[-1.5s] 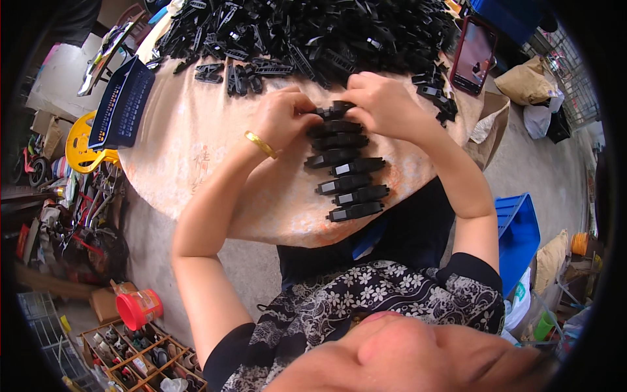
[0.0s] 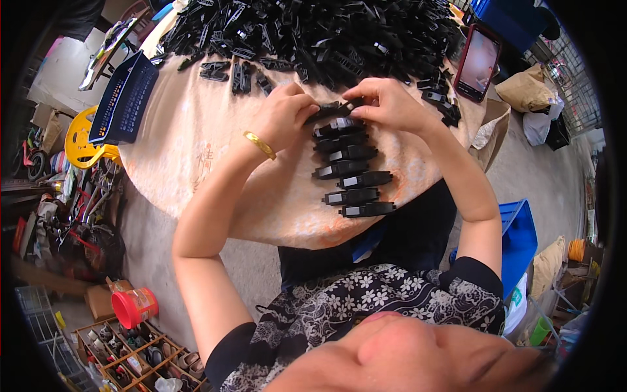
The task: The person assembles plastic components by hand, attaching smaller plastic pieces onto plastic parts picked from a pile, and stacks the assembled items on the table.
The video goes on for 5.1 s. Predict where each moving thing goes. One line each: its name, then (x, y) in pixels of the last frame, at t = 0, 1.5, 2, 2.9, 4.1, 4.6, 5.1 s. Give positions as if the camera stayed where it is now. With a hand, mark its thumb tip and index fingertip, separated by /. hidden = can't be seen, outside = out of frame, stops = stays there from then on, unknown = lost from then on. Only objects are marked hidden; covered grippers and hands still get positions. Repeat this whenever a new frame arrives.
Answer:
black plastic clip assembly: (331, 110) (347, 149) stops
black plastic clip assembly: hidden hidden (322, 108) (330, 123) (338, 128) (342, 136) (342, 136)
left hand: (314, 109)/(313, 99) (319, 97)/(307, 76) (306, 109)/(315, 96) (319, 129)/(322, 114) (327, 134)/(327, 122) (333, 107)/(328, 87) (328, 103)/(312, 81)
right hand: (356, 113)/(346, 98) (402, 76)/(413, 58) (380, 84)/(380, 64) (352, 126)/(352, 107) (350, 132)/(345, 122) (400, 104)/(384, 88) (404, 105)/(390, 93)

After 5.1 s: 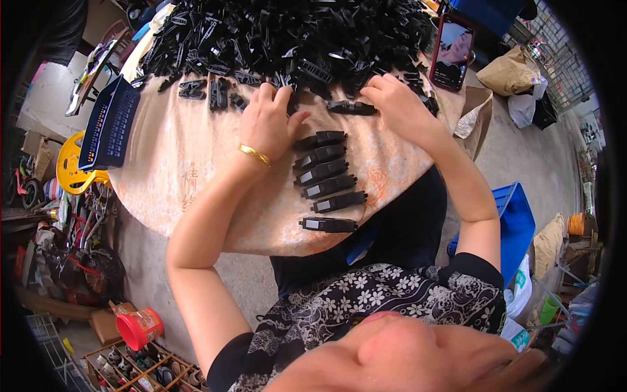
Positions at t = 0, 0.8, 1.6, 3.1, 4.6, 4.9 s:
black plastic clip assembly: (292, 101) (295, 116) (307, 107) (313, 129) (316, 129) (330, 140)
left hand: (304, 110)/(288, 90) (284, 132)/(288, 107) (301, 120)/(303, 82) (299, 129)/(298, 122) (306, 138)/(303, 129) (317, 146)/(322, 132)
right hand: (381, 103)/(366, 93) (333, 119)/(326, 104) (315, 123)/(301, 92) (307, 149)/(304, 121) (330, 131)/(322, 117) (360, 111)/(357, 94)

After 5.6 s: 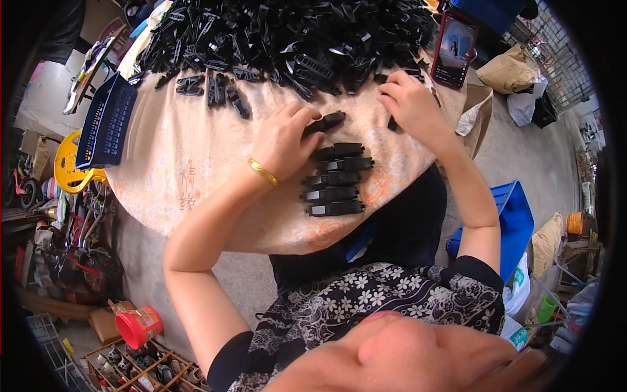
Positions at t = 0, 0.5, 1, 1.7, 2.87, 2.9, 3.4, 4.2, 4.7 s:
black plastic clip assembly: (323, 123) (320, 126) (294, 126) (305, 125) (317, 123) (316, 123) (318, 126) (328, 146) (328, 146)
left hand: (317, 134)/(316, 116) (316, 136)/(321, 107) (287, 123)/(289, 108) (304, 131)/(299, 119) (304, 134)/(296, 124) (305, 135)/(296, 125) (304, 136)/(297, 124) (299, 107)/(305, 88) (298, 112)/(301, 91)
right hand: (382, 98)/(385, 89) (358, 106)/(347, 87) (356, 95)/(346, 93) (336, 112)/(319, 111) (340, 121)/(330, 111) (340, 120)/(330, 110) (344, 121)/(337, 112) (368, 106)/(366, 86) (350, 103)/(351, 92)

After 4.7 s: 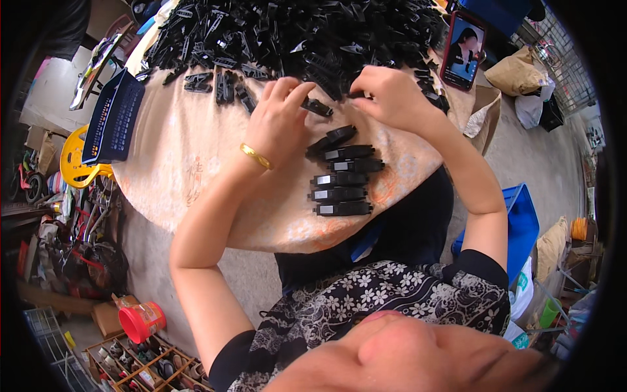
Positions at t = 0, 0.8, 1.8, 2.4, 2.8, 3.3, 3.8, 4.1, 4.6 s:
black plastic clip assembly: (315, 106) (312, 120) (323, 140) stops
black plastic clip assembly: hidden hidden hidden hidden (298, 119) (300, 112) (312, 118) (314, 117) (326, 132)
left hand: (305, 110)/(308, 90) (302, 127)/(304, 115) (319, 136)/(311, 126) (310, 131)/(308, 117) (286, 121)/(294, 107) (294, 117)/(289, 104) (298, 126)/(299, 111) (297, 126)/(296, 113) (310, 142)/(306, 131)
right hand: (356, 102)/(358, 91) (318, 112)/(313, 110) (329, 106)/(333, 99) (347, 92)/(345, 84) (328, 113)/(322, 110) (338, 126)/(322, 116) (334, 118)/(325, 105) (341, 112)/(336, 100) (326, 105)/(325, 89)

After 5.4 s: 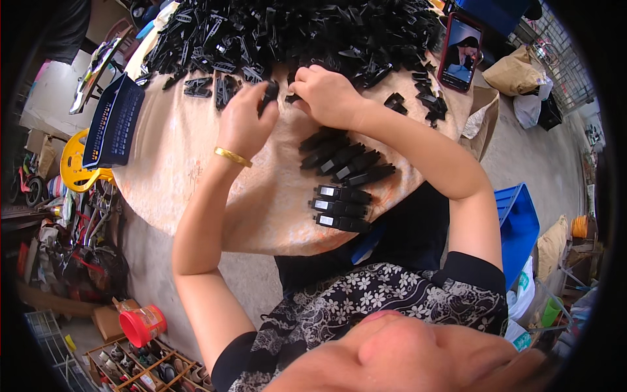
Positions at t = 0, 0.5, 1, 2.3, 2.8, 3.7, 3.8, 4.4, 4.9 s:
black plastic clip assembly: (268, 95) (303, 124) (307, 123) (327, 152) stops
black plastic clip assembly: hidden hidden hidden (251, 107) (301, 119) (309, 124) (312, 123) (321, 137) (321, 137)
left hand: (274, 104)/(267, 86) (296, 127)/(293, 110) (292, 131)/(288, 122) (241, 107)/(254, 99) (284, 126)/(283, 110) (307, 133)/(299, 123) (309, 132)/(300, 123) (263, 97)/(273, 84) (302, 114)/(306, 95)
right hand: (303, 104)/(298, 91) (317, 99)/(312, 96) (327, 119)/(324, 108) (321, 129)/(312, 117) (326, 119)/(325, 109) (325, 123)/(320, 112) (327, 122)/(321, 112) (385, 115)/(377, 98) (312, 91)/(302, 84)

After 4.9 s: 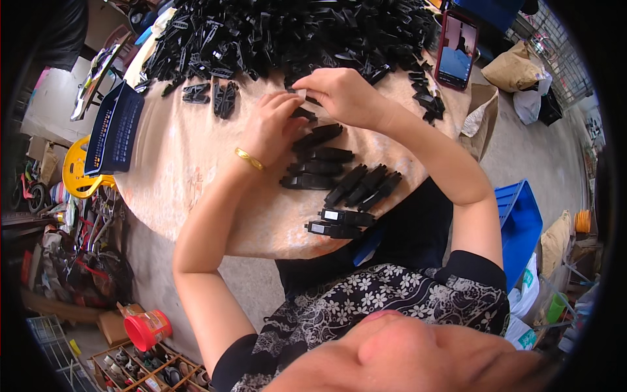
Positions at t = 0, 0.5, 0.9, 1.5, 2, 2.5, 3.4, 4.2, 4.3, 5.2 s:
black plastic clip assembly: (303, 115) (288, 113) (279, 119) (305, 118) (308, 126) (325, 143) stops
black plastic clip assembly: hidden hidden hidden hidden hidden (244, 97) (288, 109) (306, 126) (305, 125) (316, 127)
small black plastic cap: hidden hidden hidden hidden hidden hidden (326, 117) (318, 107) (314, 117) (319, 125)
left hand: (300, 117)/(304, 98) (294, 119)/(290, 109) (270, 118)/(275, 108) (295, 127)/(289, 119) (303, 133)/(297, 126) (250, 106)/(237, 91) (300, 108)/(281, 78) (303, 131)/(303, 117) (304, 132)/(304, 120) (306, 135)/(302, 125)
right hand: (309, 93)/(299, 87) (326, 103)/(309, 104) (318, 119)/(311, 104) (329, 113)/(320, 102) (319, 127)/(317, 119) (295, 89)/(289, 88) (332, 131)/(319, 111) (327, 120)/(317, 93) (324, 126)/(315, 110) (329, 129)/(324, 120)

